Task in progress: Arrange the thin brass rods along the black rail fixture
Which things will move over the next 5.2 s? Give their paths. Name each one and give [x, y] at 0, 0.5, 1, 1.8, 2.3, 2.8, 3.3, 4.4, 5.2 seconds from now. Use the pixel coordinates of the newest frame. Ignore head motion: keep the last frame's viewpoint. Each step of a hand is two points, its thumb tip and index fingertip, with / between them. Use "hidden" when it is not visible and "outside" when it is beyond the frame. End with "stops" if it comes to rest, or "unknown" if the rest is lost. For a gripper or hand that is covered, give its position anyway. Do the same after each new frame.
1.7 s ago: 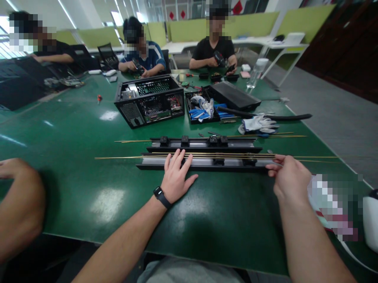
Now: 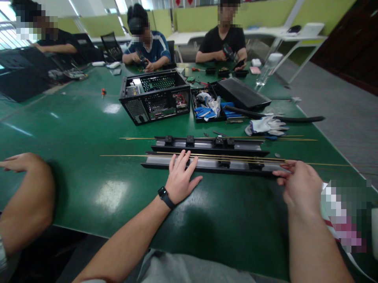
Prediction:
right hand: [289, 160]/[286, 162] [289, 159]/[286, 163] [286, 158]/[284, 163] [286, 164]/[285, 162] [289, 164]/[286, 162] [294, 165]/[292, 162] [282, 164]/[279, 162] [279, 158]/[280, 161] [277, 159]/[277, 162]

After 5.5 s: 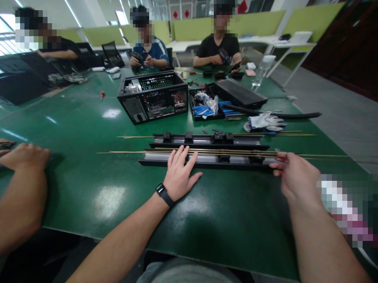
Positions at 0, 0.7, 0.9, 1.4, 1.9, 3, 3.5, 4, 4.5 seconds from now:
right hand: [278, 152]/[278, 155] [275, 149]/[275, 154] [272, 148]/[269, 154] [273, 150]/[272, 154] [274, 149]/[271, 154] [273, 148]/[270, 155] stops

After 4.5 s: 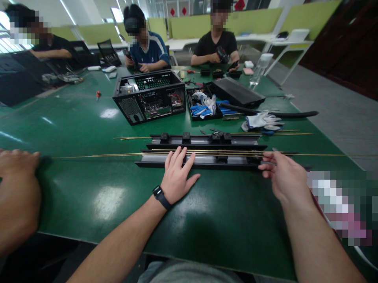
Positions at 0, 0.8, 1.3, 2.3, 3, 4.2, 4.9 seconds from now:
right hand: [269, 147]/[266, 155] [271, 148]/[267, 155] [272, 148]/[269, 154] [279, 148]/[283, 155] [279, 150]/[279, 154] [277, 148]/[278, 154] [275, 148]/[272, 154]

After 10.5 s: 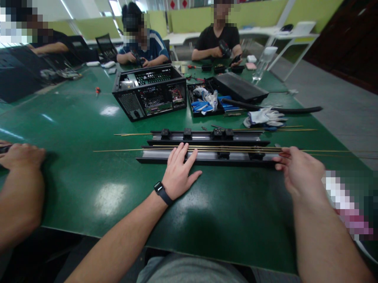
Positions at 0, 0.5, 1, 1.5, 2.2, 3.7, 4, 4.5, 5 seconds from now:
right hand: [286, 147]/[284, 150] [282, 147]/[279, 150] [277, 144]/[276, 150] [272, 144]/[269, 151] [275, 145]/[272, 150] [277, 145]/[277, 150] [274, 145]/[273, 150] stops

